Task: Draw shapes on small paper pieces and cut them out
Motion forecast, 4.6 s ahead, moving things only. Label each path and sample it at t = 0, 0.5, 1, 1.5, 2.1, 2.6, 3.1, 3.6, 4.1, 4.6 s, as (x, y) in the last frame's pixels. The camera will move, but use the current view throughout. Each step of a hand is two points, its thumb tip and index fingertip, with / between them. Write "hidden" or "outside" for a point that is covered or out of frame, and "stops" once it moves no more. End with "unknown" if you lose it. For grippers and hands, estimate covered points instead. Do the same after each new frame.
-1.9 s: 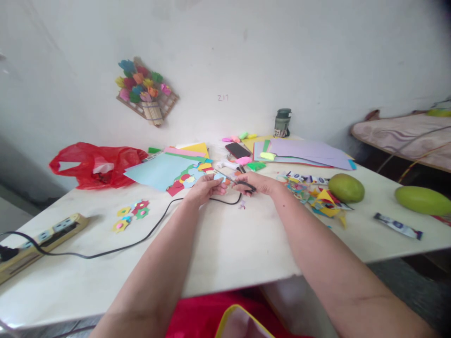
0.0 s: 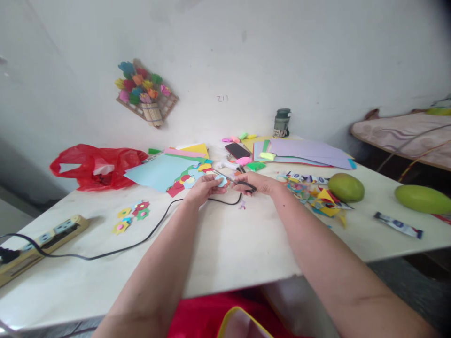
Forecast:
right hand: (234, 190)/(237, 190) (235, 187)/(238, 189) (231, 194)/(231, 187) (230, 195)/(232, 183) (232, 190)/(231, 188) (233, 190)/(230, 187) (233, 190)/(233, 189) stops

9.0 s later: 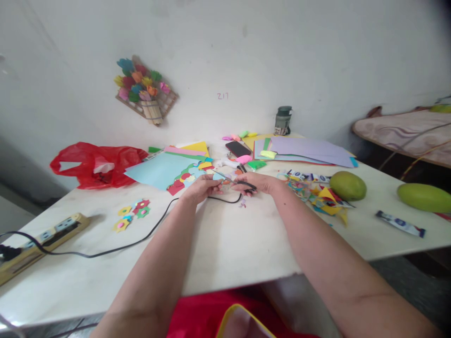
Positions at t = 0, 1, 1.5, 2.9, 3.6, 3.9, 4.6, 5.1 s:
right hand: (232, 188)/(237, 191) (231, 185)/(237, 190) (232, 186)/(236, 188) (231, 187)/(234, 189) (232, 196)/(232, 184) (232, 197)/(232, 182) (232, 196)/(231, 186) (233, 193)/(230, 189)

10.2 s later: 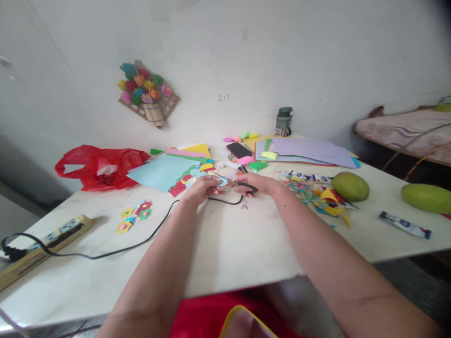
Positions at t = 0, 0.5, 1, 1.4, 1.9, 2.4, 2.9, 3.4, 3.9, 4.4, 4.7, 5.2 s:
right hand: (236, 193)/(233, 191) (235, 193)/(232, 191) (234, 190)/(232, 190) (234, 191)/(233, 190) (231, 183)/(234, 188) (233, 188)/(233, 188) stops

